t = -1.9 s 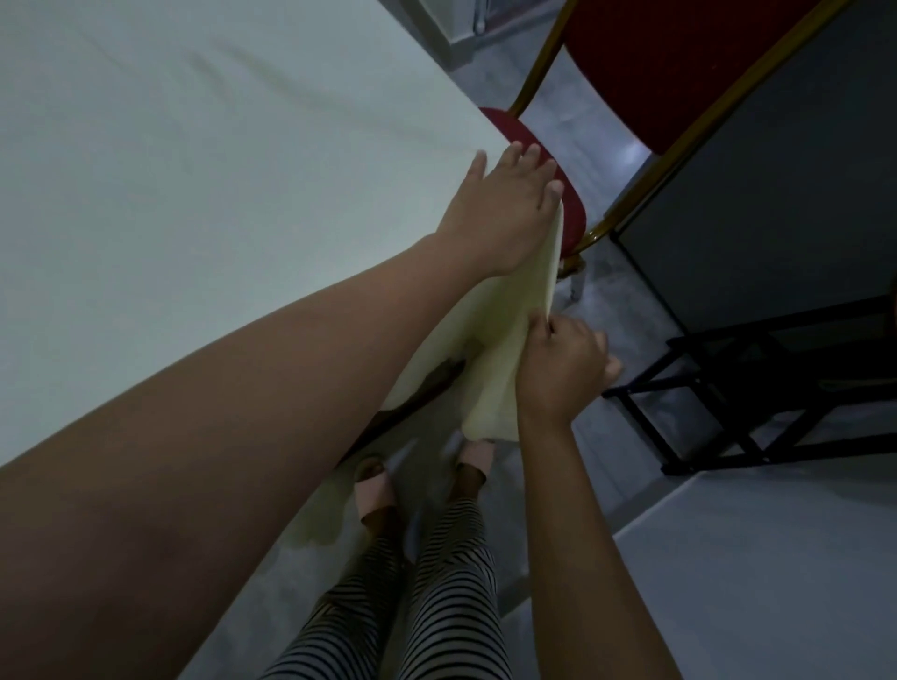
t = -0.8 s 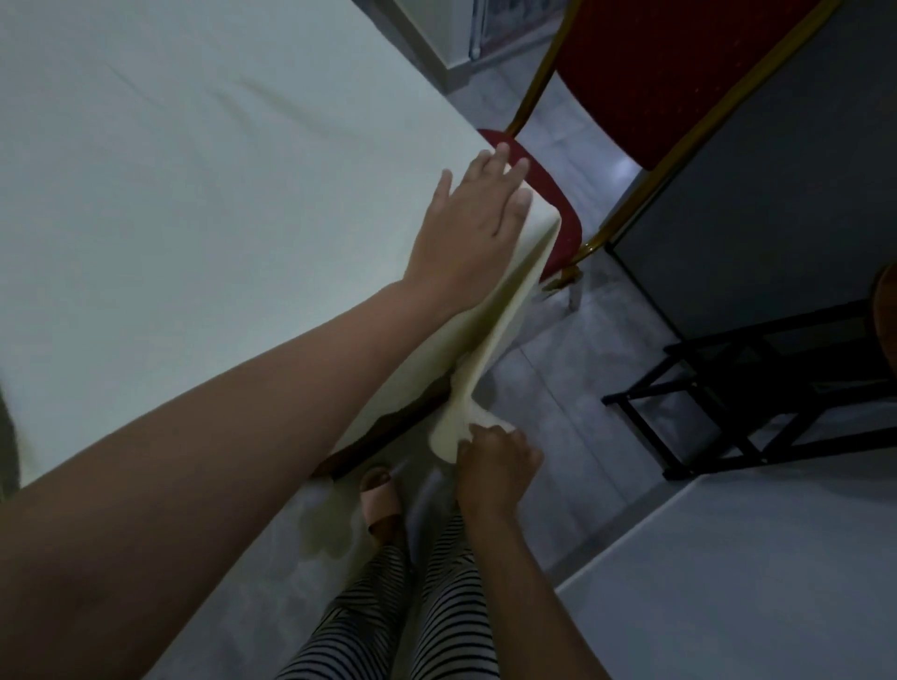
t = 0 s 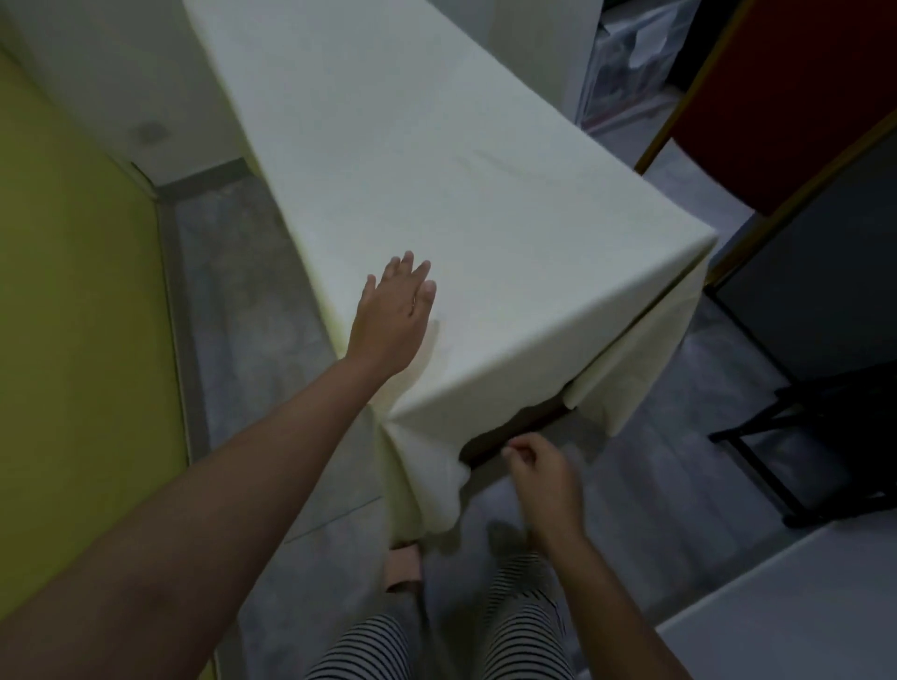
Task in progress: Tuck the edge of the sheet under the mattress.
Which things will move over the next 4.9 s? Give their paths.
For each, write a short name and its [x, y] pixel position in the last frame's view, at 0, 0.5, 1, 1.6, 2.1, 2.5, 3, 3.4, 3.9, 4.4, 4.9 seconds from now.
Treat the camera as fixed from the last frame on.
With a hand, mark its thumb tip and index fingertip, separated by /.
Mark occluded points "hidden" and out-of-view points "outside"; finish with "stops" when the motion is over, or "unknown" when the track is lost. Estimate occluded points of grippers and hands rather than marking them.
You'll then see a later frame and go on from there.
cream-white sheet: [448, 203] [408, 218] [394, 229] [407, 226] [456, 267] [482, 293] [475, 298] [484, 289] [500, 275] [492, 186] [492, 186]
left hand: [426, 281]/[423, 260] [388, 348]/[392, 320] [388, 352]/[392, 321] [400, 332]/[403, 310] [424, 337]/[422, 301] [433, 335]/[429, 296] [435, 334]/[431, 295] [438, 331]/[434, 296] [439, 332]/[434, 297] [344, 343]/[349, 309] [234, 435]/[233, 413]
right hand: [508, 450]/[505, 448] [405, 453]/[400, 444] [392, 462]/[390, 474] [408, 456]/[413, 464] [414, 458]/[412, 456] [438, 460]/[437, 462] [430, 463]/[425, 459] [455, 460]/[449, 458] [523, 488]/[523, 474] [422, 497]/[412, 477] [278, 439]/[284, 398]

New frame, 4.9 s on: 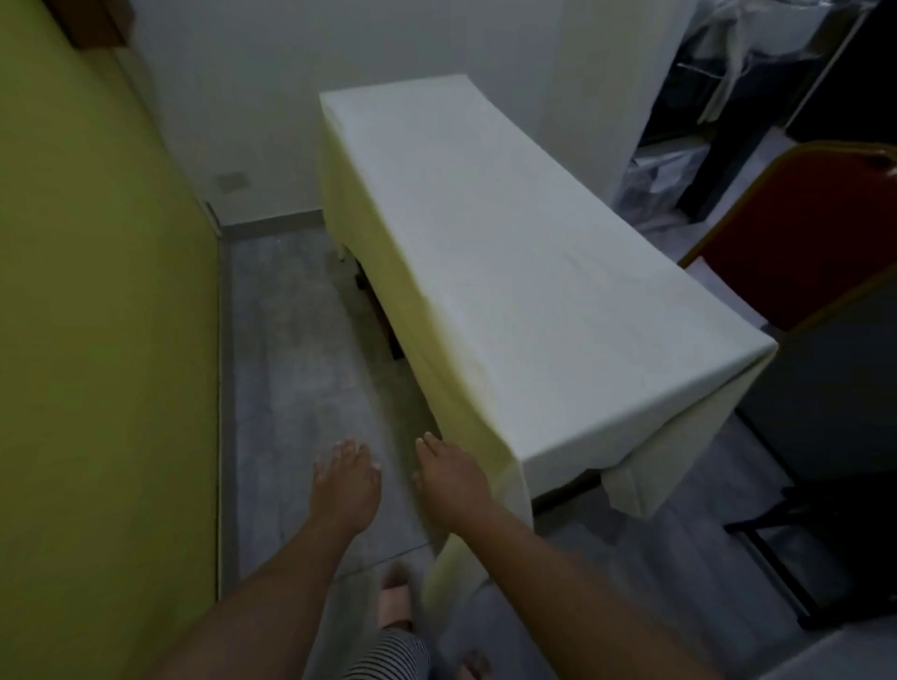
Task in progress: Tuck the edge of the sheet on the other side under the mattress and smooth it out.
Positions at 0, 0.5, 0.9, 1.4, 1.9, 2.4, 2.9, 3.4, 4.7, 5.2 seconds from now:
cream-white sheet: [512, 273] [512, 273] [512, 273] [512, 273] [512, 273] [512, 273] [512, 273] [405, 75] [426, 68] [425, 65]
left hand: [373, 459]/[362, 440] [267, 370]/[258, 361] [205, 270]/[198, 261] [217, 171]/[211, 170] [214, 117]/[209, 119] [278, 72]/[282, 72] [350, 55]/[358, 59] [411, 66]/[424, 71] [454, 92]/[455, 96] [456, 83]/[454, 98]
right hand: [421, 467]/[421, 431] [345, 370]/[356, 353] [270, 269]/[285, 254] [274, 172]/[291, 167] [260, 119]/[274, 116] [308, 65]/[325, 65] [388, 67]/[405, 68] [415, 76]/[431, 83] [447, 70]/[455, 89] [438, 69]/[447, 88]

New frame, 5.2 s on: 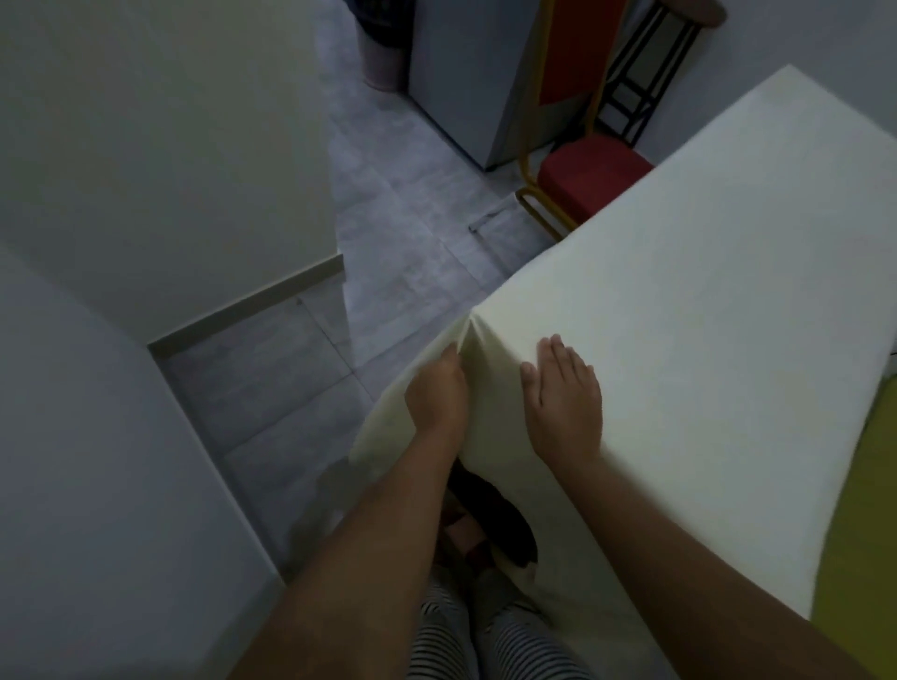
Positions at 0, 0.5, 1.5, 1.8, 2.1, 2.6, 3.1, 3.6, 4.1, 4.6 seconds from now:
cream-white sheet: [708, 329] [700, 327] [698, 325] [686, 321] [700, 309] [712, 311] [662, 312] [654, 288] [677, 277] [692, 288]
left hand: [452, 348]/[459, 359] [443, 345]/[448, 335] [476, 410]/[471, 408] [495, 453]/[490, 444] [470, 399]/[462, 383] [484, 342]/[481, 303] [685, 464]/[690, 443] [792, 599]/[798, 583] stops
right hand: [532, 364]/[548, 342] [521, 374]/[541, 342] [569, 441]/[573, 392] [643, 466]/[650, 436] [644, 469]/[650, 443] [685, 485]/[686, 468] [663, 643]/[682, 635] [735, 636]/[724, 617] [727, 649]/[720, 639] outside

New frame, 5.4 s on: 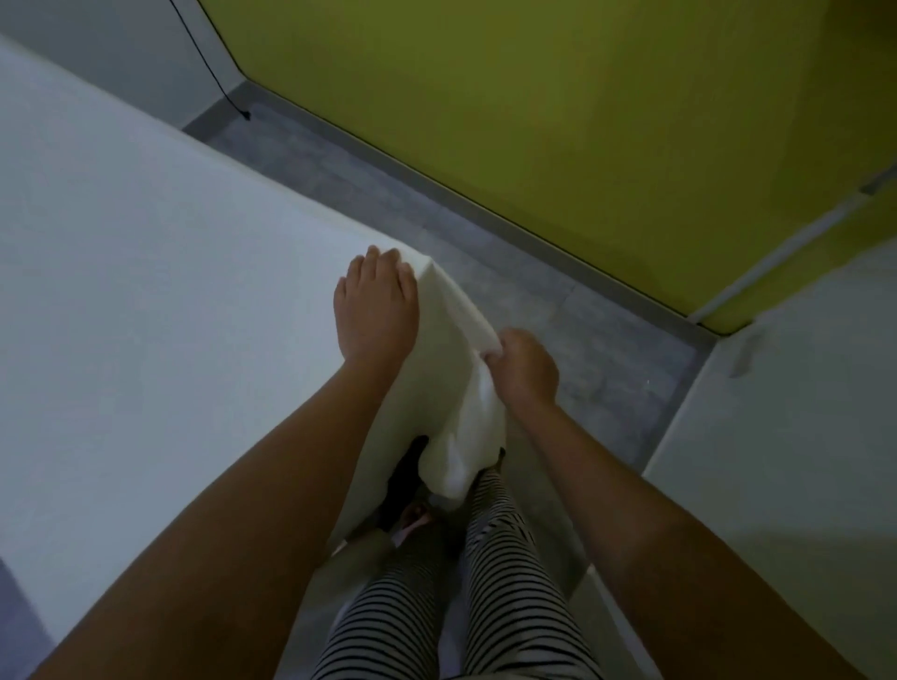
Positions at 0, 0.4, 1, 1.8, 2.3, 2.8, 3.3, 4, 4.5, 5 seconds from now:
cream-white sheet: [161, 315] [174, 308] [180, 304] [182, 304] [192, 305] [171, 298] [122, 290] [148, 279] stops
left hand: [398, 265]/[392, 256] [400, 268]/[396, 259] [400, 266]/[397, 257] [412, 268]/[399, 239] [412, 267]/[399, 240] [406, 287]/[392, 253] [248, 364]/[231, 326] [62, 545]/[86, 478] outside outside
right hand: [489, 347]/[499, 350] [466, 362]/[472, 356] [511, 343]/[508, 358] [470, 348]/[468, 361] [471, 350]/[470, 363] [465, 378]/[462, 388] [477, 386]/[470, 392] [198, 489]/[202, 442] [40, 558]/[135, 509] [60, 484]/[120, 437]

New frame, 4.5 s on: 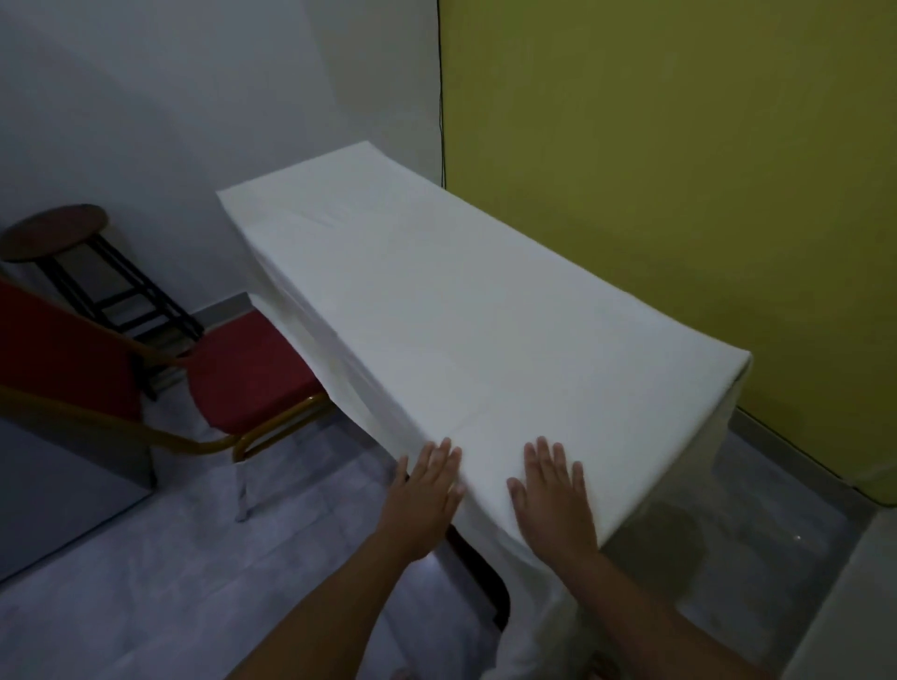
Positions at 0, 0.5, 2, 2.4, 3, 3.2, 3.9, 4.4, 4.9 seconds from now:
cream-white sheet: [462, 329] [462, 329] [446, 306] [456, 328] [454, 312] [443, 309] [459, 317] [432, 304] [448, 304]
left hand: [463, 477]/[455, 439] [415, 420]/[413, 390] [327, 264]/[331, 249] [353, 245]/[365, 239] [310, 224]/[319, 217] [297, 219]/[308, 215] [245, 208]/[246, 199] [247, 204]/[248, 196] [250, 198]/[256, 193]
right hand: [516, 470]/[533, 465] [515, 428]/[539, 411] [356, 292]/[378, 300] [478, 270]/[505, 269] [339, 248]/[359, 241] [298, 258]/[319, 247] [356, 219]/[379, 221] [272, 206]/[289, 211] [301, 204]/[320, 203]

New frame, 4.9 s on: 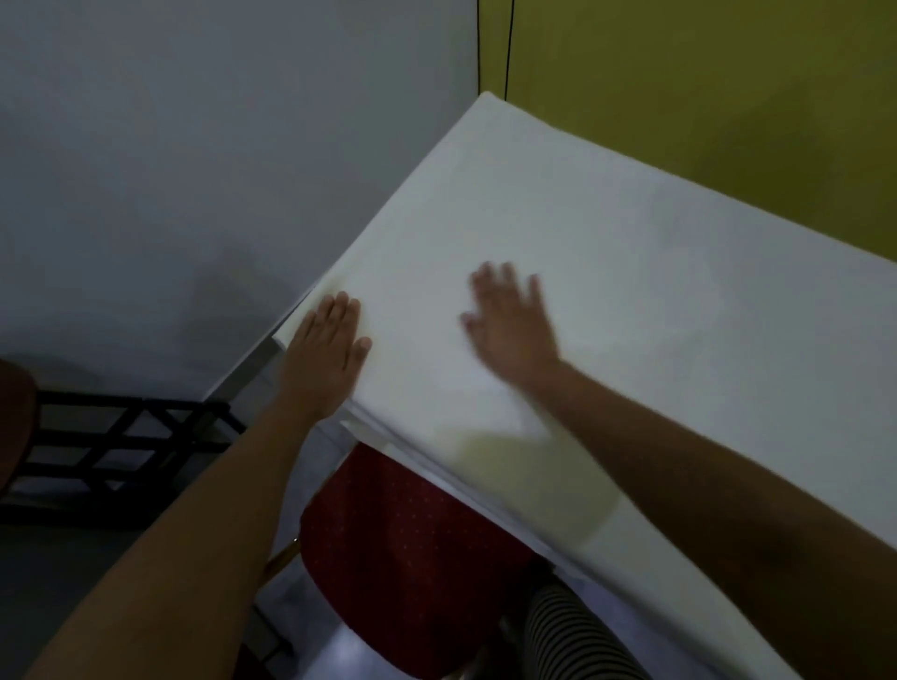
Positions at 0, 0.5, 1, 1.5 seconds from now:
cream-white sheet: [631, 336] [711, 383] stops
left hand: [365, 339]/[346, 302] [463, 363]/[444, 327] [791, 574]/[760, 510] outside
right hand: [470, 317]/[484, 288] [608, 445]/[613, 407] outside outside

